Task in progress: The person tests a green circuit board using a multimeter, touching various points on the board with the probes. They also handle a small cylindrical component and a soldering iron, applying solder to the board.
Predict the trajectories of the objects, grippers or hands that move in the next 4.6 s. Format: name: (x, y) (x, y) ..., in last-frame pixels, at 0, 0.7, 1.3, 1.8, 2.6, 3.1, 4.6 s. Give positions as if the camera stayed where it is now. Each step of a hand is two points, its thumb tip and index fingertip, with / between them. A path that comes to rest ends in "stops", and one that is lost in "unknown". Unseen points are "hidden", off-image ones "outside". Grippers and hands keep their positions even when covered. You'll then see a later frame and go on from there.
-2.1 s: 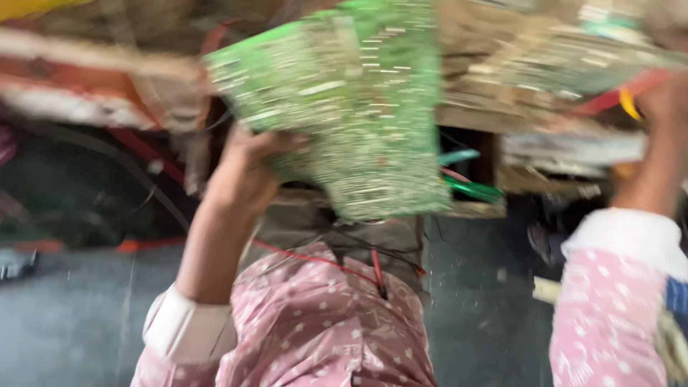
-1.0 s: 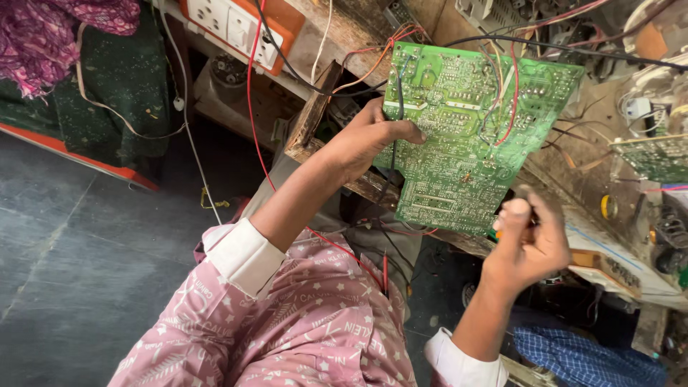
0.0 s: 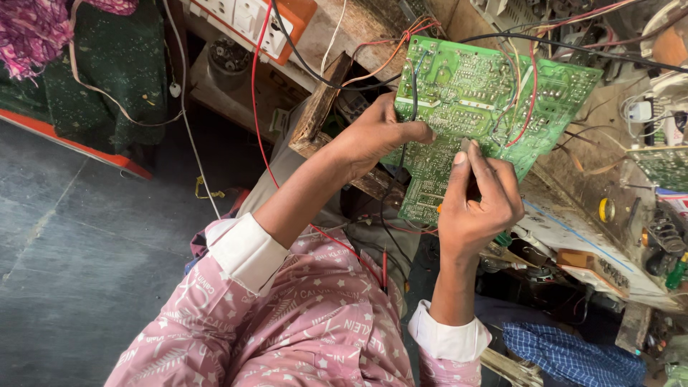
large green circuit board: (482, 125) (482, 125) (482, 124) (481, 123) (474, 134) stops
orange utility cutter: (445, 200) (435, 192) (481, 190) (469, 176) (461, 177) stops
left hand: (430, 136)/(429, 110) (432, 136)/(436, 116) (430, 136)/(434, 115) (429, 133)/(427, 113) (421, 133)/(430, 121) stops

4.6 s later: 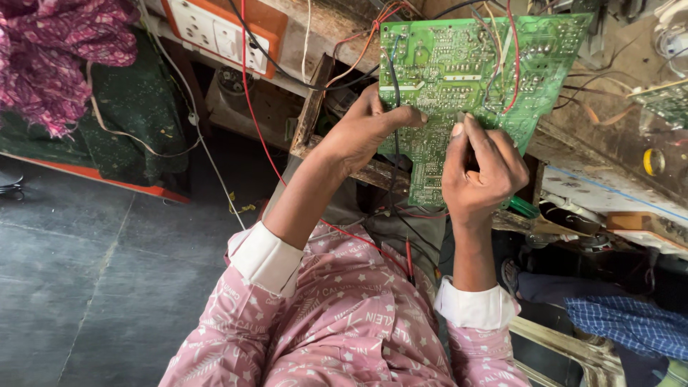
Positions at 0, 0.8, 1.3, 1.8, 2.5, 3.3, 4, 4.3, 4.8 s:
orange utility cutter: (469, 154) (471, 152) (472, 151) (472, 152) (472, 151) (472, 151) (472, 147) (477, 146) (480, 145)
left hand: (417, 115)/(424, 103) (419, 115)/(425, 101) (420, 115)/(423, 103) (421, 115)/(422, 96) (422, 115)/(420, 96) (422, 115)/(417, 95) (423, 114)/(415, 97) (426, 115)/(428, 97) (426, 112)/(425, 88)

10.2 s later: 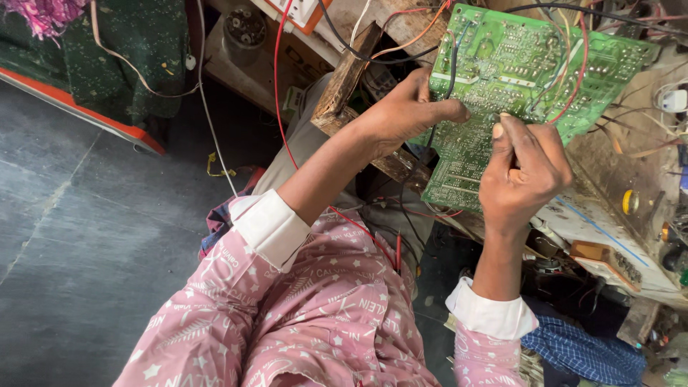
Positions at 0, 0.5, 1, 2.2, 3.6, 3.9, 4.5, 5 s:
large green circuit board: (522, 104) (520, 104) (520, 105) (520, 105) (517, 108) (517, 111) (487, 114) (470, 109)
orange utility cutter: (513, 152) (510, 154) (516, 155) (511, 154) (511, 155) (510, 156) (517, 223) (579, 191)
left hand: (464, 114)/(468, 95) (463, 113)/(465, 90) (462, 113)/(460, 92) (461, 112)/(455, 88) (460, 113)/(448, 92) (461, 114)/(460, 95) (432, 113)/(425, 93) (427, 114)/(435, 90)
right hand: (503, 128)/(503, 119) (500, 128)/(501, 120) (506, 128)/(511, 125) (507, 128)/(511, 120) (505, 129)/(510, 121) (504, 130)/(510, 121) (512, 204)/(518, 197) (612, 185)/(609, 193)

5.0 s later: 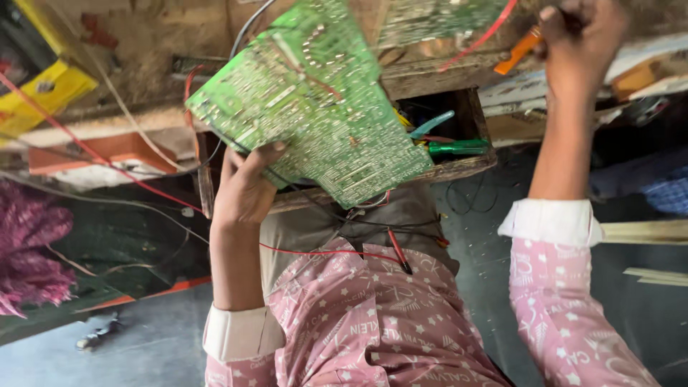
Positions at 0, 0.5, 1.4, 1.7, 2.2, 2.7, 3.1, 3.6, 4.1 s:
large green circuit board: (310, 108) (323, 106) (324, 104) (321, 105) (329, 97) stops
red toothbrush: (439, 139) (439, 139) (505, 104) (529, 91) (421, 100) (376, 115) (384, 104) (395, 103) (384, 114)
left hand: (275, 147)/(269, 123) (269, 157)/(256, 116) (279, 144)/(275, 125) (286, 141)/(285, 119) (288, 132)/(286, 113) (288, 132)/(291, 109) (285, 126)/(295, 113) stops
right hand: (546, 15)/(560, 20) (484, 106)/(484, 106) (454, 138)/(467, 134) (540, 121)/(539, 119) (457, 93)/(463, 90) (410, 99)/(425, 93) (410, 110)/(415, 106) (417, 111)/(424, 109) (409, 119)/(417, 119)

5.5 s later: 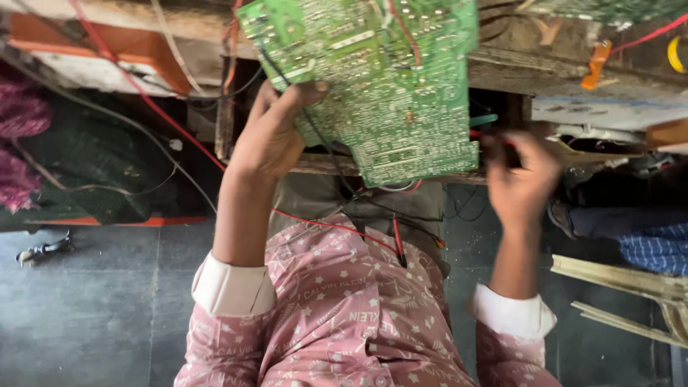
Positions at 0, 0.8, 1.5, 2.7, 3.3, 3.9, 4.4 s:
large green circuit board: (382, 75) (397, 126) (382, 65) stops
red multimeter probe: (399, 240) (389, 235) (422, 243) (354, 264) (306, 245) (310, 237) (323, 244)
small round yellow tin: (678, 54) hidden hidden hidden (247, 225) (198, 240) (233, 217)
left hand: (296, 87)/(306, 69) (296, 92)/(302, 85) (268, 117)/(252, 85) (353, 219)/(379, 212) (265, 186)/(327, 200) (235, 218)/(295, 193) (255, 169)/(297, 174)
right hand: (495, 142)/(499, 142) (408, 267)/(386, 248) (410, 246)/(409, 224) unknown

